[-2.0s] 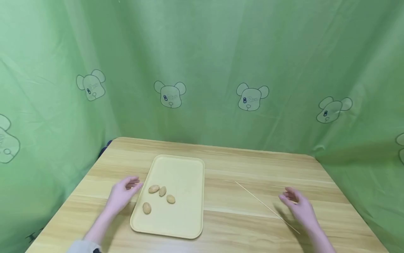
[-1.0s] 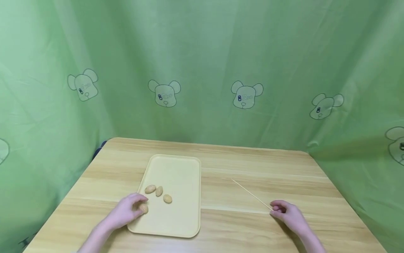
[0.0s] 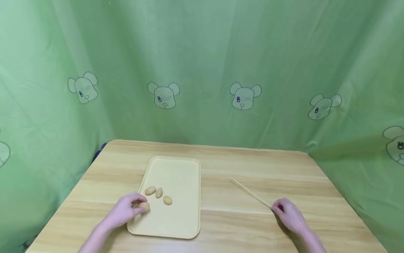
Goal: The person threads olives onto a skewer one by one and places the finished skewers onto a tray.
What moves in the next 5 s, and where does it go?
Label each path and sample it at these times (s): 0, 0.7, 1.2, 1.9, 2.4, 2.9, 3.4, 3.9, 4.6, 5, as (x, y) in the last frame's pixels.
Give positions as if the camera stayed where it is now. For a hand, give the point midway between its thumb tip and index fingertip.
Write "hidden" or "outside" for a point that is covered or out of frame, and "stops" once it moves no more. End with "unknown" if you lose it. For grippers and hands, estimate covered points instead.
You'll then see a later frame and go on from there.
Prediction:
thin wooden skewer: (264, 202) (255, 194) (245, 193) (233, 192) (230, 196) (229, 198) (228, 200) (228, 200) (226, 201) (224, 201)
yellow-brown olive: (144, 207) (157, 192) (164, 186) (177, 185) (182, 185) (183, 187) (183, 187) (184, 187) (186, 191) (186, 192)
left hand: (159, 204) (171, 189) (177, 184) (189, 183) (194, 184) (194, 186) (194, 186) (195, 187) (196, 190) (197, 192)
right hand: (282, 207) (274, 200) (267, 200) (262, 199) (261, 202) (260, 204) (260, 205) (261, 205) (259, 206) (257, 207)

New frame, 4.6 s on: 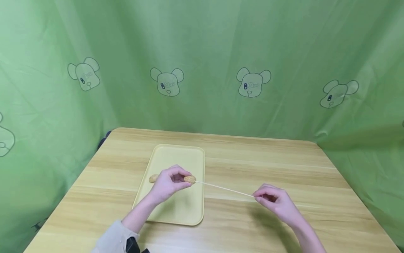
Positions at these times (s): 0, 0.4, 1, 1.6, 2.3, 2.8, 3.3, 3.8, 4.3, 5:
thin wooden skewer: (231, 190) (228, 191) (226, 191) (224, 190) (226, 189) (225, 186) (224, 185) (221, 186) (218, 186) (215, 186)
yellow-brown olive: (190, 180) (190, 181) (191, 182) (191, 183) (190, 181) (190, 179) (190, 180) (193, 182) (195, 182) (200, 183)
left hand: (201, 179) (201, 181) (202, 183) (202, 183) (200, 180) (200, 179) (201, 180) (203, 182) (205, 183) (210, 184)
right hand: (264, 197) (262, 197) (260, 197) (257, 196) (262, 195) (262, 193) (262, 192) (259, 192) (257, 191) (253, 191)

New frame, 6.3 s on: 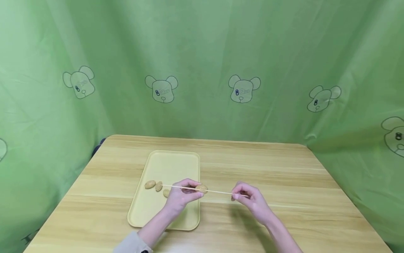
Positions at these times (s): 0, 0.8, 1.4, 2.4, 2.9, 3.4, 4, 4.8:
thin wooden skewer: (205, 190) (200, 190) (202, 191) (202, 191) (198, 192) (197, 192) (211, 181) (216, 181)
yellow-brown olive: (201, 189) (201, 190) (203, 191) (205, 192) (206, 194) (206, 194) (218, 185) (223, 186)
left hand: (211, 189) (211, 190) (213, 190) (216, 191) (217, 193) (218, 192) (204, 182) (175, 184)
right hand: (242, 194) (236, 195) (238, 196) (237, 197) (233, 198) (232, 197) (245, 188) (249, 189)

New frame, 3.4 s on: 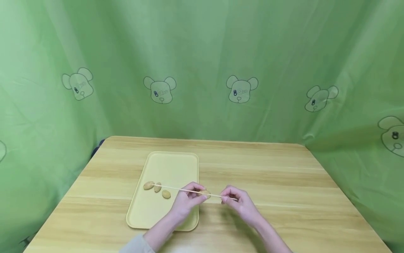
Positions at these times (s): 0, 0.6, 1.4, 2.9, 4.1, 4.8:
thin wooden skewer: (195, 192) (210, 181) (215, 181) (217, 183) (228, 196) (226, 198)
yellow-brown olive: (205, 194) (217, 185) (222, 186) (224, 187) (236, 199) (234, 200)
yellow-brown olive: (166, 195) (166, 195) (166, 195) (171, 193) (178, 189) (177, 189)
left hand: (216, 192) (202, 183) (174, 184) (185, 189) (190, 188) (191, 188)
right hand: (231, 197) (243, 188) (247, 189) (249, 191) (262, 200) (261, 201)

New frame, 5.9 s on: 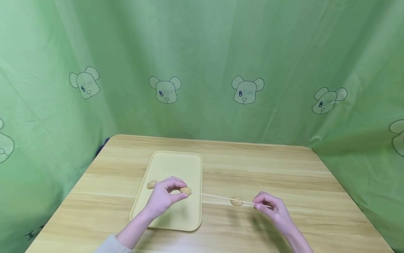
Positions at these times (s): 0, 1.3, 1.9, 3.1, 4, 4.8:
thin wooden skewer: (229, 199) (224, 196) (222, 197) (221, 195) (215, 194) (211, 192)
yellow-brown olive: (237, 202) (232, 199) (230, 200) (230, 200) (223, 198) (220, 196)
yellow-brown olive: (186, 190) (187, 191) (190, 192) (193, 189) (194, 190) (197, 190)
left hand: (198, 190) (199, 190) (201, 191) (203, 189) (204, 189) (208, 190)
right hand: (264, 204) (259, 201) (257, 202) (257, 202) (251, 199) (248, 198)

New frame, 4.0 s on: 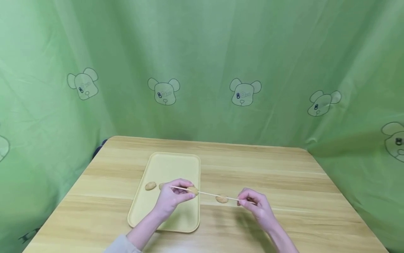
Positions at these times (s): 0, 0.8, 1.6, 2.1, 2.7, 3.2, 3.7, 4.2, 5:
thin wooden skewer: (213, 195) (210, 193) (206, 194) (204, 195) (203, 195) (204, 196) (207, 193) (211, 192) (218, 190)
yellow-brown olive: (222, 199) (219, 197) (215, 197) (214, 198) (213, 198) (214, 200) (217, 197) (220, 197) (226, 196)
yellow-brown olive: (193, 191) (195, 191) (198, 193) (199, 195) (200, 195) (202, 196) (205, 194) (208, 193) (215, 191)
left hand: (203, 190) (207, 191) (210, 193) (211, 194) (211, 194) (213, 195) (208, 192) (188, 187) (174, 180)
right hand: (249, 200) (246, 199) (242, 199) (240, 199) (240, 200) (239, 200) (242, 199) (245, 198) (251, 197)

